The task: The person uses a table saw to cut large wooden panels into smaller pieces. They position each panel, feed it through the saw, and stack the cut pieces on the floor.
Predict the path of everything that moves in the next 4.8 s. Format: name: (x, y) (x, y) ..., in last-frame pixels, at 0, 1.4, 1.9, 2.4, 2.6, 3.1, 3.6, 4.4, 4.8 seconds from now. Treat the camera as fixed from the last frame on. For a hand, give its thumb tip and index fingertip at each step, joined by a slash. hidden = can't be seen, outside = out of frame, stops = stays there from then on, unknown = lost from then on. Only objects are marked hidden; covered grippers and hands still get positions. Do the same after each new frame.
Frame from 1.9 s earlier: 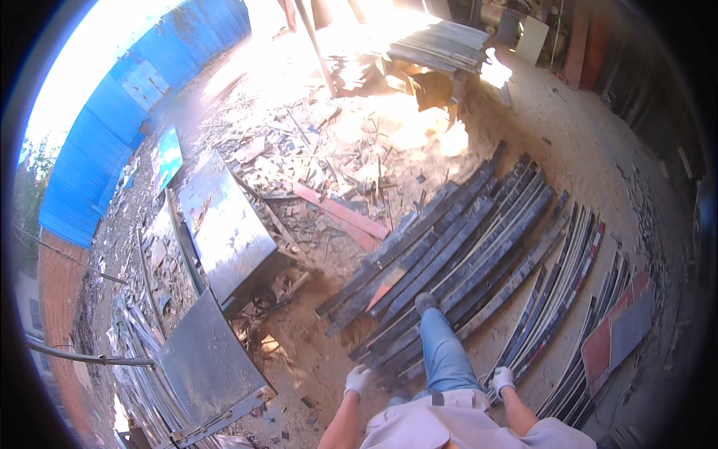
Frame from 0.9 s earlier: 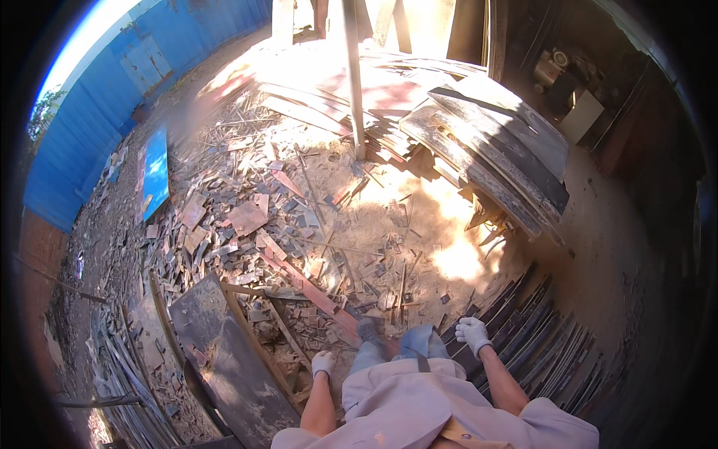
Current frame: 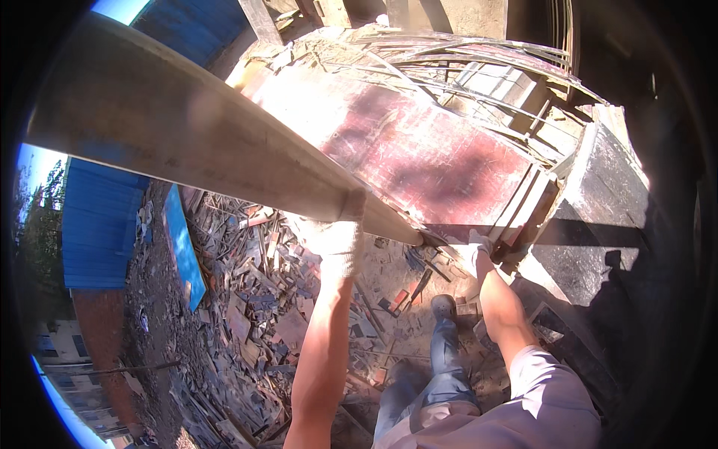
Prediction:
large reddish plywood panel: (393, 148) (333, 125) (306, 201) (299, 267) (310, 297) (308, 373) (346, 369) (453, 367) (455, 418)
left hand: (360, 196)/(303, 178) (279, 193)/(288, 191) (267, 310)/(273, 306) (262, 407)/(279, 393) outside/(279, 438) outside outside outside outside
right hand: (472, 226)/(474, 232) (465, 132)/(453, 150) (333, 288)/(348, 257) (388, 283)/(407, 283) (386, 320)/(397, 320) (375, 411)/(378, 416) (339, 357)/(349, 361) (363, 349)/(369, 351) (354, 420)/(355, 416)

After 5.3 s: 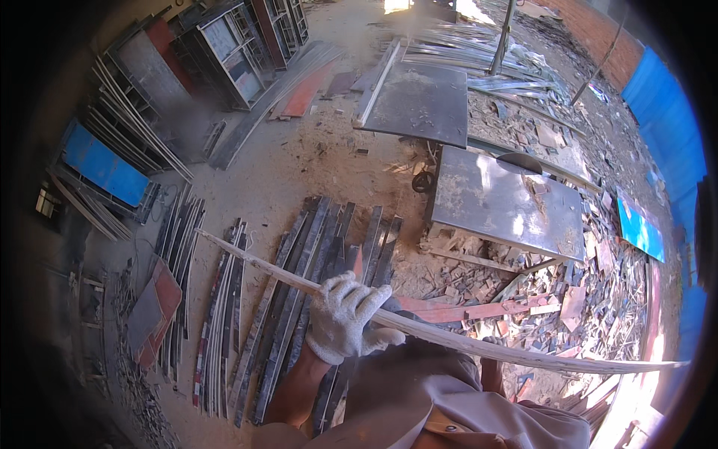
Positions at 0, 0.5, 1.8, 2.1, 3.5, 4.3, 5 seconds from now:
large reddish plywood panel: (415, 329) (348, 231) (414, 92) (413, 102) (423, 159) (426, 140) (421, 124)
dark sliding saw table with metal fence: (417, 101) (417, 101) (417, 101) (417, 101) (417, 101) (391, 104) (402, 125)
left hand: (400, 340)/(377, 288) (312, 175)/(298, 156) (418, 33)/(426, 32) (442, 59)/(445, 60) (426, 112)/(443, 112) (400, 103)/(409, 101) (408, 107)/(416, 106)
right hand: (546, 354)/(538, 341) (477, 297)/(475, 284) (365, 203)/(377, 203) (351, 195)/(363, 198) (360, 183)/(352, 183) (384, 134)/(373, 128) (392, 137)/(381, 133)

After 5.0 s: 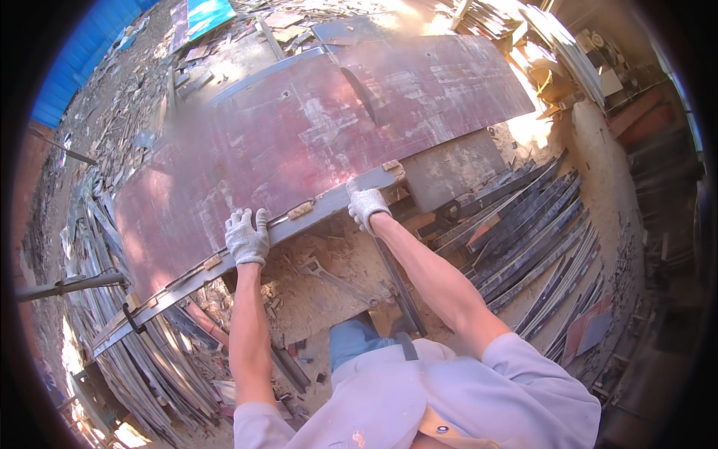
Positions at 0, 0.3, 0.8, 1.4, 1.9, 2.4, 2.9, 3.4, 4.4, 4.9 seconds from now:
large reddish plywood panel: (297, 146) (274, 165) (249, 179) (243, 147) (239, 164) (281, 119) (389, 45) (441, 22) (497, 31) outside
dark sliding saw table with metal fence: (294, 219) (293, 213) (284, 234) (309, 319) (168, 185) stops
left hand: (262, 213)/(249, 212) (261, 209)/(249, 209) (260, 224)/(248, 224) (272, 297)/(248, 282) (205, 372)/(246, 378) (219, 218)/(219, 201) (374, 26)/(318, 82) (347, 85)/(351, 93) (458, 1)/(447, 15) (376, 19)/(378, 25)
right hand: (348, 179)/(350, 206) (351, 178)/(350, 203) (352, 194)/(355, 216) (480, 140)/(500, 154) (505, 89)/(502, 112) (573, 115)/(551, 128) (672, 182)/(656, 178) (635, 51)/(620, 61) unknown

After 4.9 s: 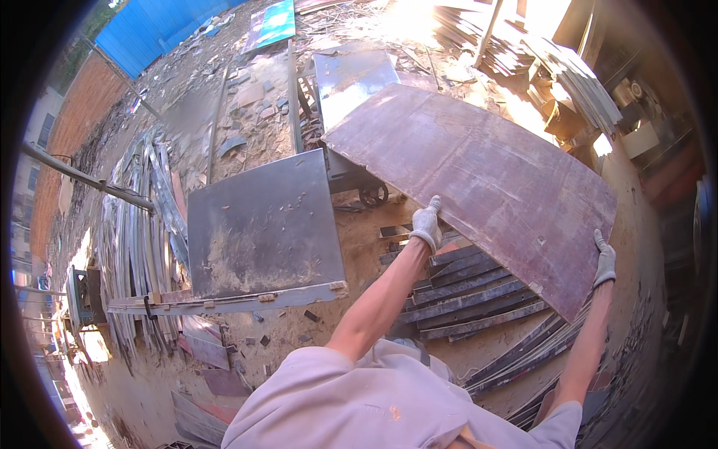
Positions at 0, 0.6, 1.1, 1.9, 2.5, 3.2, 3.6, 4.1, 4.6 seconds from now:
large reddish plywood panel: (482, 180) (477, 137) (479, 154) (491, 135) (494, 224) (485, 165) (475, 141) (461, 157) (440, 178)
left hand: (439, 197)/(438, 197) (436, 148)/(437, 151) (427, 157)/(430, 164) (481, 123)/(478, 118) (446, 261)/(466, 241) (416, 164)/(419, 168) (411, 151)/(413, 155) (394, 154)/(399, 157) (361, 150)/(361, 156)
right hand: (596, 230)/(589, 236) (596, 163)/(593, 169) (582, 210)/(577, 217) (524, 295)/(516, 299) (589, 324)/(591, 306) (591, 236)/(585, 233) (590, 204)/(584, 205) (555, 243)/(555, 240) (509, 274)/(513, 270)

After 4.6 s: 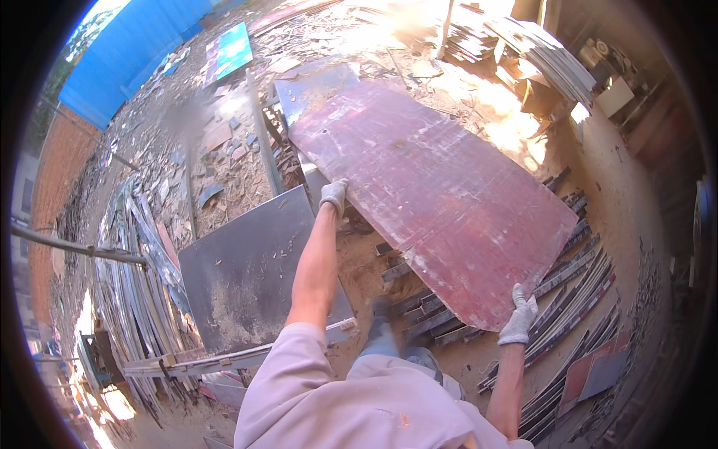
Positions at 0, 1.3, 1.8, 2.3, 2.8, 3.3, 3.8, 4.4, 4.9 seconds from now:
large reddish plywood panel: (432, 196) (598, 368) stops
shorter reddish plywood piece: (395, 106) (395, 106) (395, 106) (395, 106) (418, 139) (446, 113) (534, 201) (578, 275) (418, 312)
left hand: (345, 180)/(346, 185) (528, 376)/(532, 360) (422, 334)/(411, 322) (428, 176)/(425, 161) (426, 166)/(428, 164) (427, 164)/(427, 153) (525, 209)/(528, 201) (544, 233)/(542, 231) (393, 327)/(400, 295)
right hand: (519, 283)/(523, 277) (568, 414)/(563, 407) (520, 349)/(512, 348) (484, 248)/(478, 255) (419, 164)/(416, 178) (464, 135)/(465, 139) (576, 214)/(563, 223) (558, 344)/(560, 342) (495, 325)/(502, 320)

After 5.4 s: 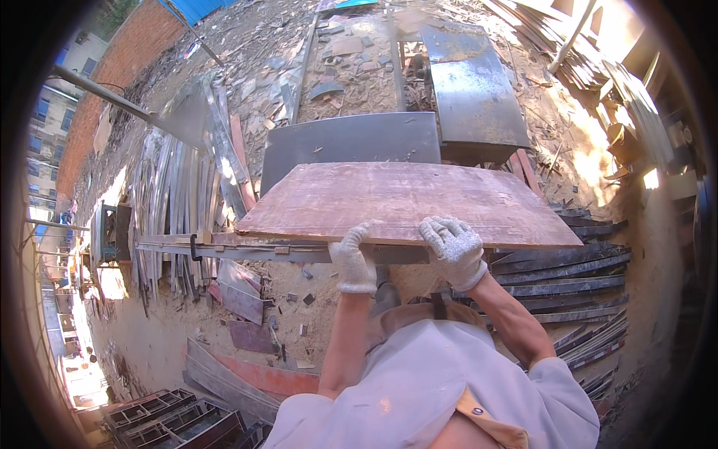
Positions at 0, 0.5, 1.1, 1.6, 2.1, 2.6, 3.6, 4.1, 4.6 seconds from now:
shorter reddish plywood piece: (404, 204) (336, 174) (291, 141) (441, 9) (396, 169) (412, 174) (395, 170) (329, 168) (276, 155)
left hand: (361, 228)/(359, 223) (388, 206)/(379, 202) (358, 153)/(323, 139) (487, 74)/outside (333, 235)/(351, 233) (282, 218)/(289, 214) (230, 208)/(237, 206) (283, 234)/(284, 232) (272, 199)/(269, 202)
right hand: (432, 242)/(425, 227) (467, 240)/(461, 220) (453, 203)/(447, 182) (391, 156)/(397, 144) (382, 216)/(381, 215) (459, 229)/(454, 225) (451, 181)/(444, 181) (472, 217)/(485, 216) (455, 224)/(453, 195)

